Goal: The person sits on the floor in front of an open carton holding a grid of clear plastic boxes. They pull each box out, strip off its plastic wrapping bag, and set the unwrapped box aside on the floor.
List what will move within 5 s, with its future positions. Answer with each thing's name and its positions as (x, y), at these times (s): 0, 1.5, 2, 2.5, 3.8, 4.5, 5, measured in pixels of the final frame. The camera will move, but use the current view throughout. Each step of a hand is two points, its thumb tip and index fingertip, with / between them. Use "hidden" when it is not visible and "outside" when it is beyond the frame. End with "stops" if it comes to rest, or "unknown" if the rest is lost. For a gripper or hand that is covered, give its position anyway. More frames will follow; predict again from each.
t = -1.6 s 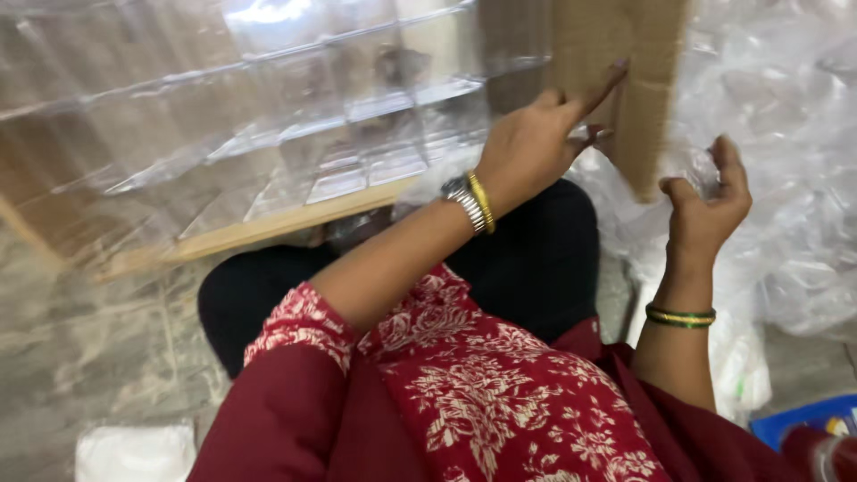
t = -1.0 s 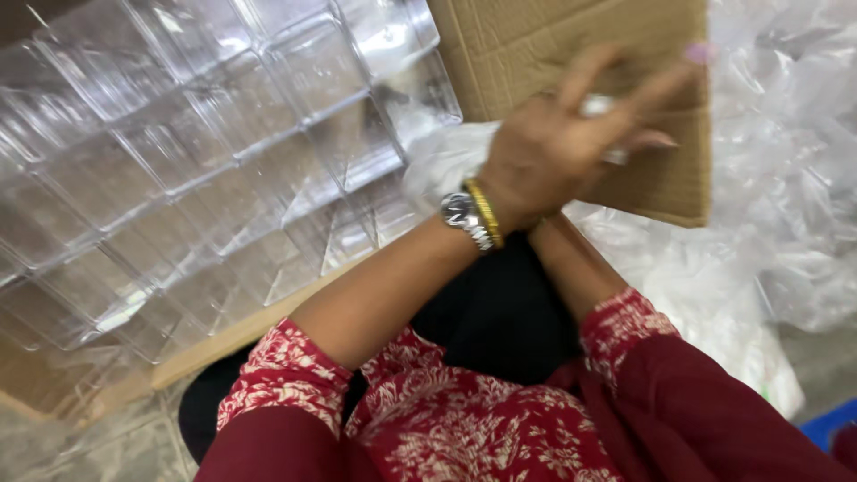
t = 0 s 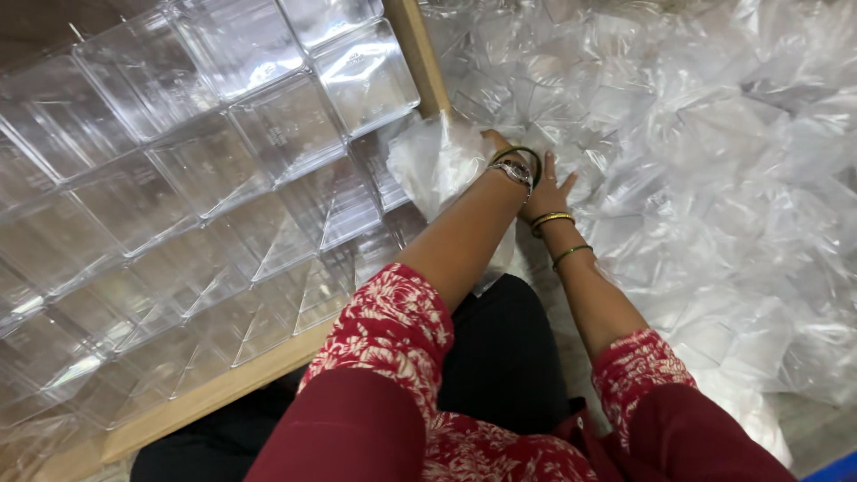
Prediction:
open cardboard carton: (201, 201) (148, 330) stops
bunch of plastic bags: (442, 161) outside (194, 452) (211, 466) (283, 463) (322, 367) (328, 430)
clear plastic bag: hidden hidden hidden hidden (329, 400) (351, 306) (347, 326)
left hand: (524, 168)/(517, 158) (167, 403)/(155, 364) (160, 395)/(132, 371) (185, 404)/(168, 395) (253, 387)/(272, 394) (293, 308)/(282, 307) (293, 320)/(295, 334)
right hand: (515, 185)/(522, 156) (270, 245)/(237, 191) unknown

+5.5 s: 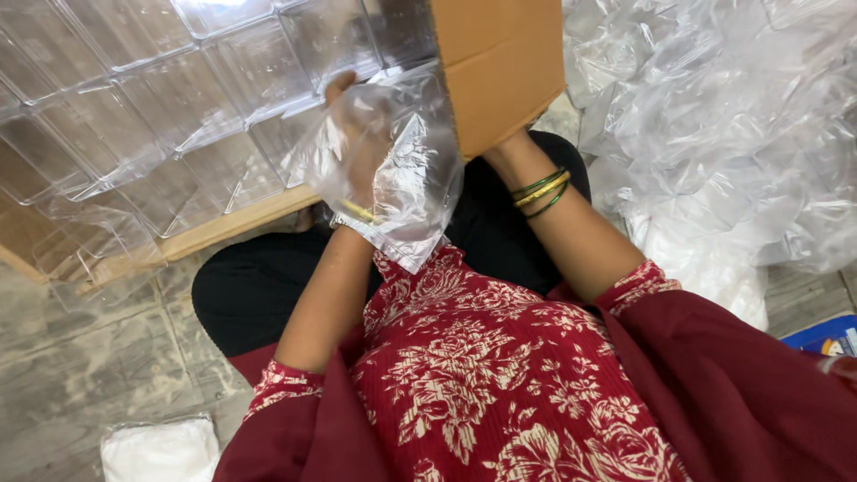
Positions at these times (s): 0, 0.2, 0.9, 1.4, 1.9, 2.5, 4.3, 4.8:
bunch of plastic bags: (382, 201) (388, 202) (448, 248) (453, 256) (432, 243) (405, 235) (352, 254) (375, 257)
clear plastic bag: (395, 154) (398, 155) (533, 217) (526, 196) (510, 232) (670, 117) hidden hidden
left hand: (390, 111)/(383, 105) (385, 109)/(379, 99) (512, 193)/(510, 175) (500, 197)/(496, 187) (512, 159)/(511, 151) (409, 155)/(409, 138) (362, 196)/(342, 176) (396, 240)/(407, 228)
right hand: (450, 69)/(440, 61) (459, 74)/(451, 57) (581, 148)/(572, 147) (572, 189)/(568, 183) (596, 186)/(549, 183) (651, 145)/(687, 129) unknown

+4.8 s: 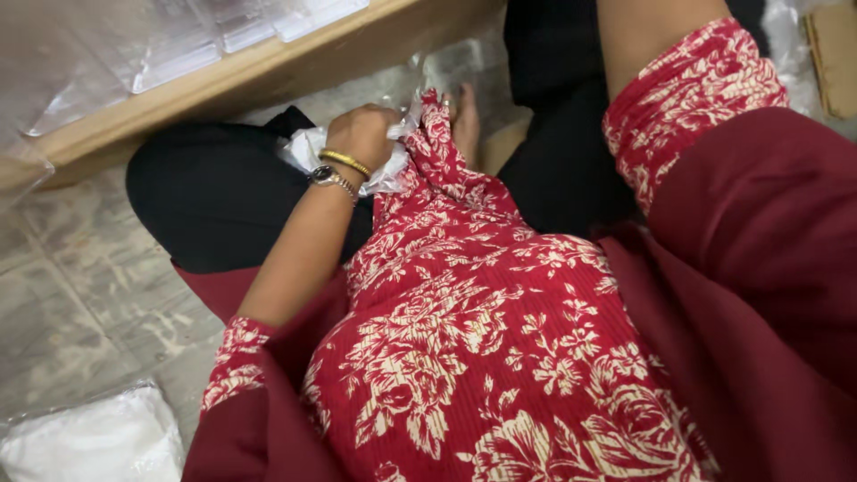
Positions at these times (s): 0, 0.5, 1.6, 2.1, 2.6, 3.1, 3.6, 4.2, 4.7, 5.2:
open cardboard carton: hidden (167, 59) outside stops
bunch of plastic bags: (362, 158) (383, 185) (385, 216) (379, 170) (423, 187) (359, 55) (463, 104) (357, 128) (212, 175) (184, 210)
clear plastic box: (20, 167) (20, 167) (20, 167) (20, 167) (20, 167) (20, 167) (20, 167) (20, 167) outside outside
clear plastic bag: hidden (418, 84) (367, 95) (415, 185) (470, 104) outside (572, 42) outside hidden hidden
left hand: (386, 135)/(397, 120) (357, 107)/(356, 106) (317, 153)/(299, 126) (369, 98)/(357, 66) (362, 65)/(378, 93) outside outside (310, 31)/(296, 26) (100, 93)/(45, 88) (45, 173)/(15, 208)

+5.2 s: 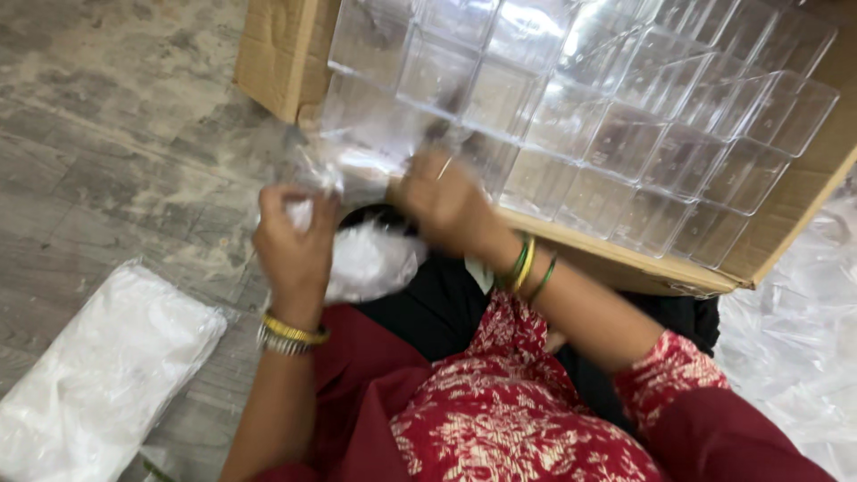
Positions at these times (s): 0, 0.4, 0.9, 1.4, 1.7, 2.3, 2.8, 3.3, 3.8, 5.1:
bunch of plastic bags: (364, 261) (270, 377) (233, 255) (266, 24) (269, 22) (286, 68) (305, 79) (342, 187) (393, 257) (528, 342)
clear plastic box: (305, 167) (281, 319) hidden hidden hidden hidden hidden hidden (201, 380) (201, 380)
left hand: (334, 194)/(303, 195) (256, 322)/(231, 311) (271, 156)/(231, 124) outside outside (421, 4)/outside outside (473, 108)/(396, 6) (516, 198)/(466, 105) (551, 264)/(538, 252)
right hand: (421, 186)/(408, 178) (349, 66)/(335, 0) (381, 49)/outside outside outside (475, 2)/outside outside (519, 79)/(476, 10) (544, 229)/(554, 167) (623, 287)/(640, 290)

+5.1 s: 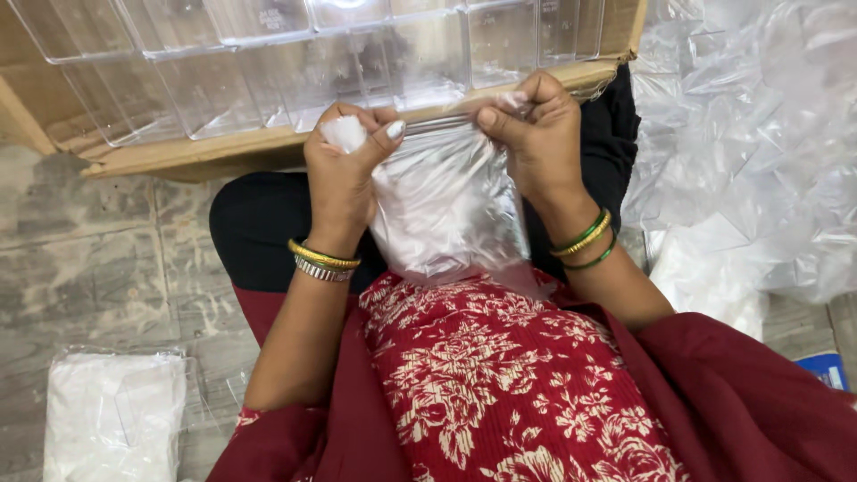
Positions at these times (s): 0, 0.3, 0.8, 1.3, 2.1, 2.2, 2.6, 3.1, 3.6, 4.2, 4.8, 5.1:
bunch of plastic bags: (422, 214) (420, 216) (383, 189) (417, 195) (438, 252) (452, 245) (467, 214) (470, 189) (379, 222) (330, 229) (365, 190) (412, 218)
clear plastic bag: (462, 187) (461, 191) (407, 20) (448, 75) (511, 212) (543, 258) (713, 143) (830, 63) hidden hidden hidden hidden
clear plastic bag: hidden hidden hidden hidden hidden hidden hidden hidden (406, 177) (421, 167) (389, 112) (521, 202)
left hand: (400, 127)/(383, 121) (388, 101)/(399, 116) (371, 50)/(367, 58) (405, 79)/(408, 66) (474, 179)/(470, 182) (511, 170)/(502, 174) (483, 146)/(469, 107) (438, 110)/(427, 68) (316, 142)/(303, 133) (310, 128)/(318, 135) (318, 83)/(334, 99) (436, 119)/(439, 143)
right hand: (481, 111)/(499, 104) (476, 89)/(466, 111) (457, 20)/outside (517, 80)/(516, 39) (532, 173)/(498, 160) (558, 218)/(532, 203) (751, 138)/(765, 130) (825, 44)/outside (420, 108)/(422, 86) (448, 44)/(447, 40) (410, 46)/(402, 25) (484, 181)/(460, 159)

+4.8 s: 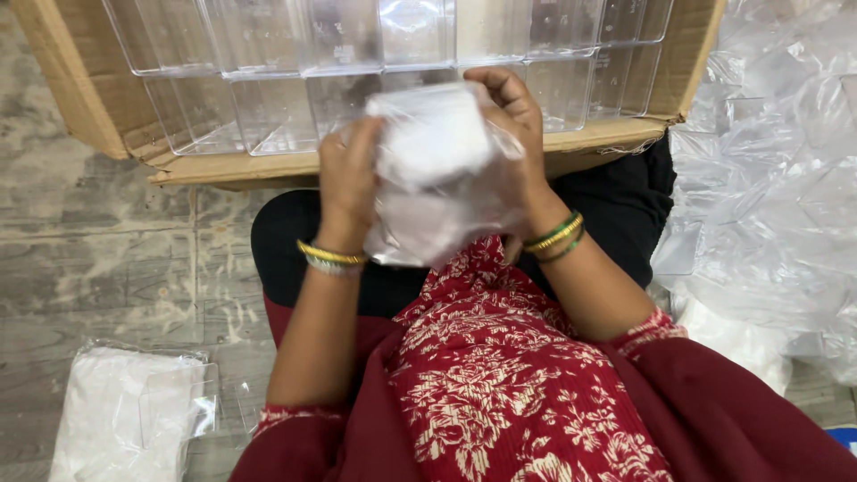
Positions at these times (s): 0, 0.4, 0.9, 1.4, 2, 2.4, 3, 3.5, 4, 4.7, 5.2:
bunch of plastic bags: (408, 228) (452, 260) (330, 181) (352, 184) (488, 207) (472, 244) (460, 240) (460, 227) (471, 208) (518, 240) (722, 237)
clear plastic bag: (439, 154) (564, 257) (720, 200) (850, 152) hidden hidden hidden hidden hidden hidden hidden
clear plastic bag: hidden hidden hidden hidden hidden hidden (505, 201) (516, 172) (482, 96) (633, 218) (794, 122)
left hand: (377, 122)/(390, 138) (488, 168)/(487, 190) (379, 53)/(263, 14) (387, 45)/(329, 60) (496, 152)/(478, 99) (462, 164)/(449, 135) (448, 155)/(441, 147) (468, 128)/(461, 131) (468, 109)/(474, 108) (571, 156)/(563, 155) outside
right hand: (474, 99)/(466, 77) (536, 237)/(512, 213) unknown

